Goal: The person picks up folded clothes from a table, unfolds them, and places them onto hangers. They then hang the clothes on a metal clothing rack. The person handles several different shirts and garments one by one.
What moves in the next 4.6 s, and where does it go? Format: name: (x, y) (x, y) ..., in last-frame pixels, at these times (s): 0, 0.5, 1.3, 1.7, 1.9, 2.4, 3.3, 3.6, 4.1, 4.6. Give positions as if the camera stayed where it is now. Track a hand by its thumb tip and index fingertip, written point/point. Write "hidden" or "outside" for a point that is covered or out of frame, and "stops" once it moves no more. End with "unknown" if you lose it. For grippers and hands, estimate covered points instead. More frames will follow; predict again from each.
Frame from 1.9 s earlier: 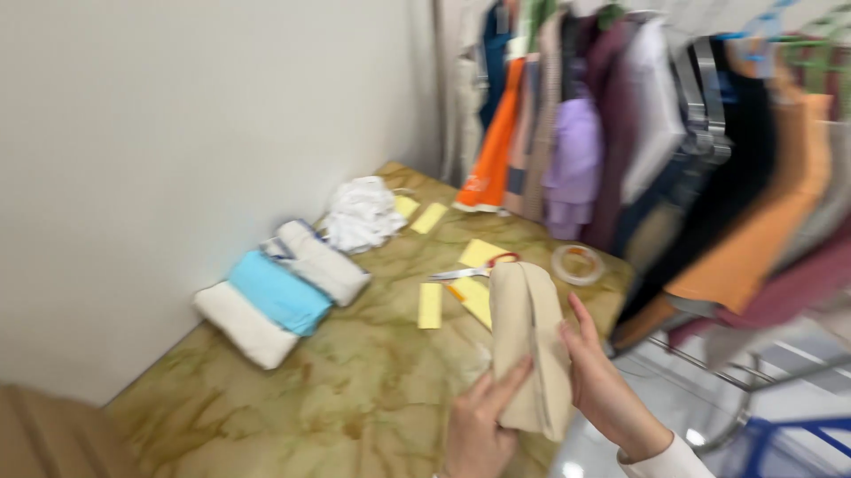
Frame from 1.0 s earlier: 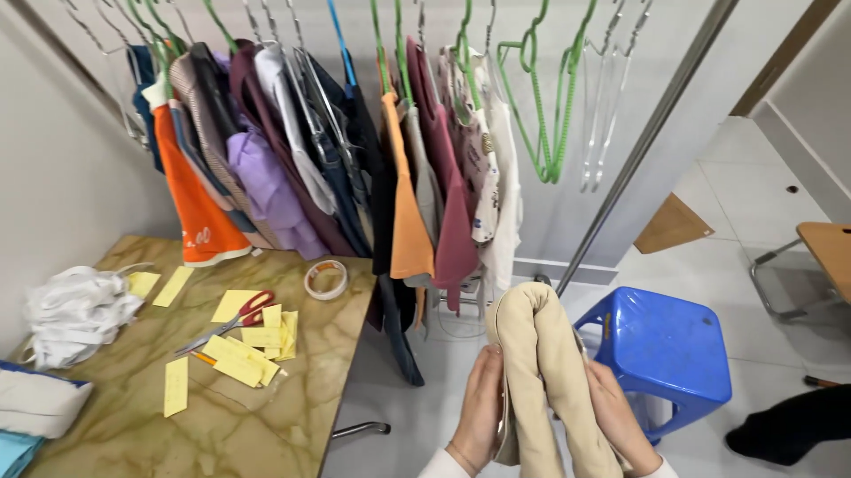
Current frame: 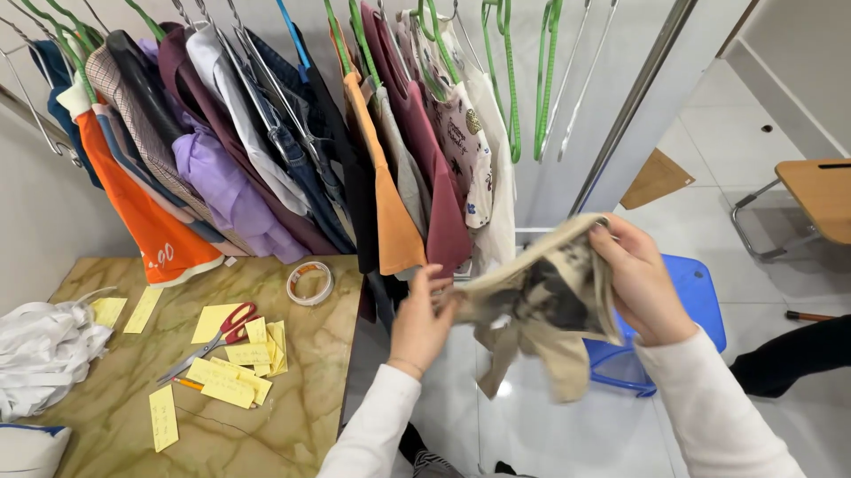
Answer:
beige printed T-shirt: (545, 305) (518, 276) (577, 372) (587, 360) (579, 323) (512, 260) (497, 244) (486, 266) (447, 235) (452, 287)
green plastic hanger: (505, 66) (505, 66) (505, 66) (505, 66) (505, 66) (505, 66) (505, 66) (505, 66) (521, 40) (647, 266)
left hand: (459, 300)/(443, 270) (559, 348)/(555, 338) (500, 313)/(465, 291) (541, 303)/(548, 288) (481, 295)/(493, 291) (518, 215)/(523, 213) (473, 223)/(466, 243) (449, 224)/(464, 215) (462, 181)/(449, 193) (432, 218)/(448, 203)
right hand: (594, 227)/(578, 229) (573, 193)/(564, 181) (592, 310)/(598, 331) (586, 319)/(601, 324) (604, 287)/(623, 293) (554, 205)/(532, 207) (536, 201)/(509, 199) (516, 128)/(533, 135) (534, 86)/(550, 106) (683, 346)/(658, 312)

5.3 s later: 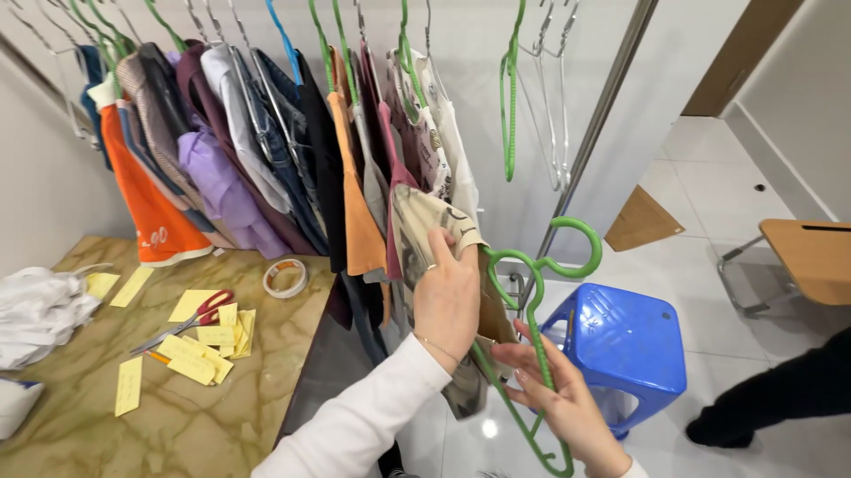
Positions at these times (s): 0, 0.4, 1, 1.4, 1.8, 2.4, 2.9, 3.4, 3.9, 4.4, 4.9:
beige printed T-shirt: (452, 272) (468, 344) (424, 343) (470, 344) (562, 357) (520, 209) (464, 86) (473, 140) (464, 180) stops
green plastic hanger: (525, 325) (599, 326) (542, 266) (485, 274) (683, 312) (563, 182) (491, 59) (481, 64) stops
left hand: (448, 276)/(464, 229) (473, 266)/(452, 228) (403, 249)/(360, 246) (359, 271)/(314, 268) (551, 280)/(507, 266) (510, 156)/(481, 167) (502, 141)/(497, 147) (491, 220)/(500, 217) (379, 332)/(380, 315) outside/(181, 476) outside
right hand: (517, 373)/(517, 323) (615, 397)/(589, 342) (569, 372)/(563, 357) (689, 355)/(679, 364) (696, 366)/(715, 386) (574, 241)/(568, 256) (498, 107)/(495, 122) (496, 243)/(509, 213) (496, 307)/(483, 302) (355, 334)/(344, 334) (211, 345)/(205, 346)

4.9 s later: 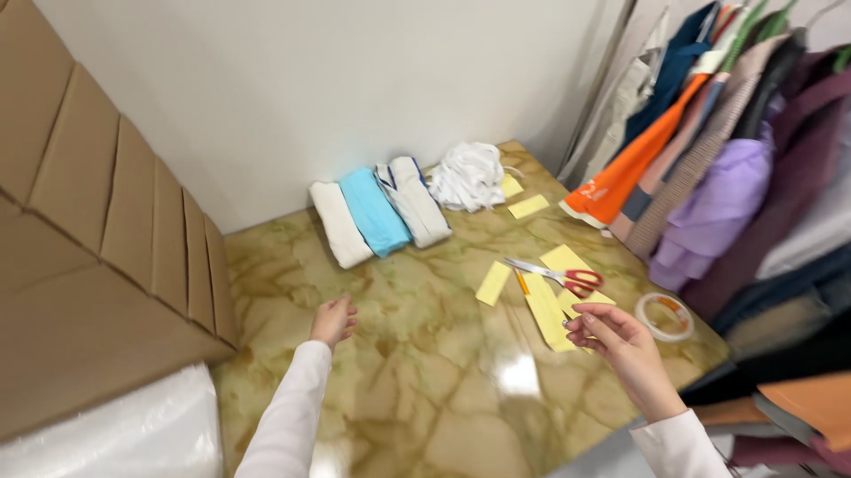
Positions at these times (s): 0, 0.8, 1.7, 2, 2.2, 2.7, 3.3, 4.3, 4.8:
cream white T-shirt: (339, 226) (341, 236) (651, 416) outside outside outside outside outside outside
left hand: (347, 293)/(352, 301) (361, 252)/(345, 274) outside/(592, 446) outside outside outside outside outside outside
right hand: (586, 317)/(573, 310) (558, 310)/(548, 307) (651, 473)/(667, 431) outside outside outside outside outside outside

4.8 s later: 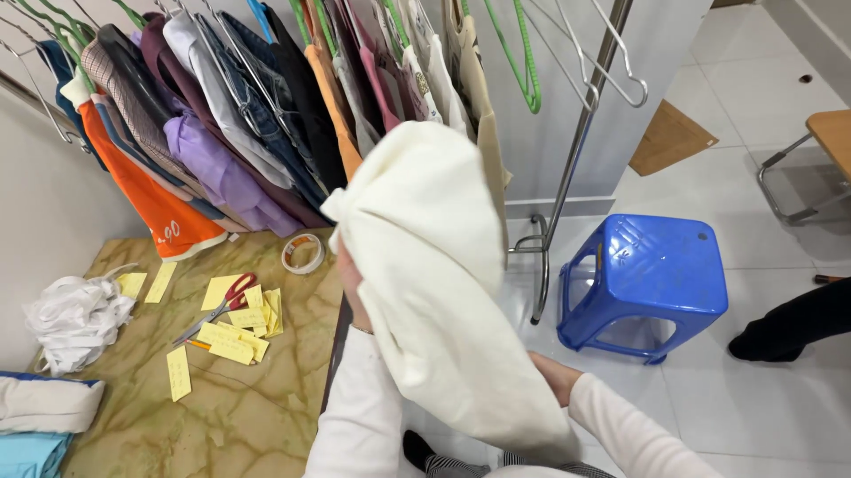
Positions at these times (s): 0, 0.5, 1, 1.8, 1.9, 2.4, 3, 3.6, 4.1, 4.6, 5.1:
cream white T-shirt: (439, 285) (496, 313) (536, 339) (508, 301) (512, 294) (545, 282) (450, 244) (441, 183) (464, 238) (459, 273) (473, 293)
green plastic hanger: (519, 46) (519, 46) (519, 46) (519, 46) (519, 46) (519, 46) (519, 46) outside (675, 237) (569, 286) (631, 261)
left hand: (382, 195)/(403, 186) (391, 352)/(382, 379) (488, 334)/(469, 335) (410, 285)/(414, 252) (413, 263)/(426, 238) (478, 233)/(485, 227) (418, 153)/(422, 162) (413, 130)/(417, 136) (416, 205)/(430, 184) (487, 249)/(518, 228) (455, 214)/(441, 166)
right hand: (503, 340)/(507, 327) (556, 269)/(541, 244) (512, 407)/(481, 380) (548, 286)/(584, 234) (538, 279)/(561, 240) (597, 227)/(640, 241) (555, 90)/(562, 101) (557, 57)/(548, 54) (735, 316)/(711, 332) (612, 350)/(589, 313) (674, 326)/(648, 291)

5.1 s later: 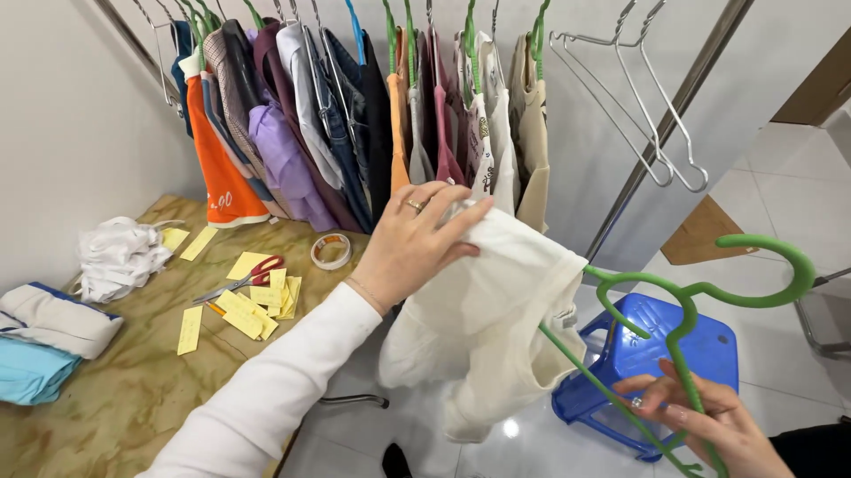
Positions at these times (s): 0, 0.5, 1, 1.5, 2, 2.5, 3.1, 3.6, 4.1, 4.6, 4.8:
cream white T-shirt: (485, 319) (465, 299) (461, 343) (451, 359) (465, 359) (507, 379) (665, 402) (627, 368) (584, 160) (564, 151) (564, 155)
green plastic hanger: (638, 332) (648, 334) (647, 350) (614, 338) (534, 253) (570, 306) (842, 334) (663, 318) (588, 68) (575, 49) (566, 45)
left hand: (487, 245)/(486, 201) (475, 208)/(478, 194) (485, 271)/(457, 267) (543, 288)/(506, 287) (451, 244)/(429, 241) (518, 310)/(473, 292) (523, 301)/(517, 284) (569, 274)/(565, 260) (580, 158)/(576, 157) (577, 165)/(568, 168) (557, 189)/(563, 186)
right hand: (669, 407)/(649, 366) (675, 409)/(661, 421) (683, 439)/(661, 441) (672, 401)/(632, 369) (611, 358)/(612, 345) (607, 363)/(633, 349) outside (668, 363)/(677, 342) (586, 121)/(595, 104) (572, 105)/(590, 88) (560, 179)/(571, 162)

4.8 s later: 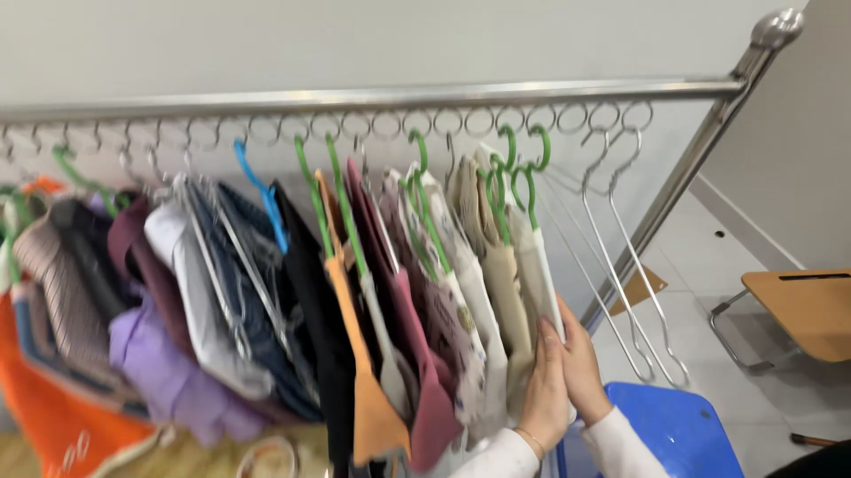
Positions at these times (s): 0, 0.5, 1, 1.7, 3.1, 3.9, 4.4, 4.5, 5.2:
cream white T-shirt: (536, 285) (560, 349) stops
left hand: (551, 340)/(543, 319) outside outside outside outside outside outside outside outside
right hand: (543, 319)/(544, 290) outside outside outside outside outside outside/(576, 464) outside/(608, 475) outside

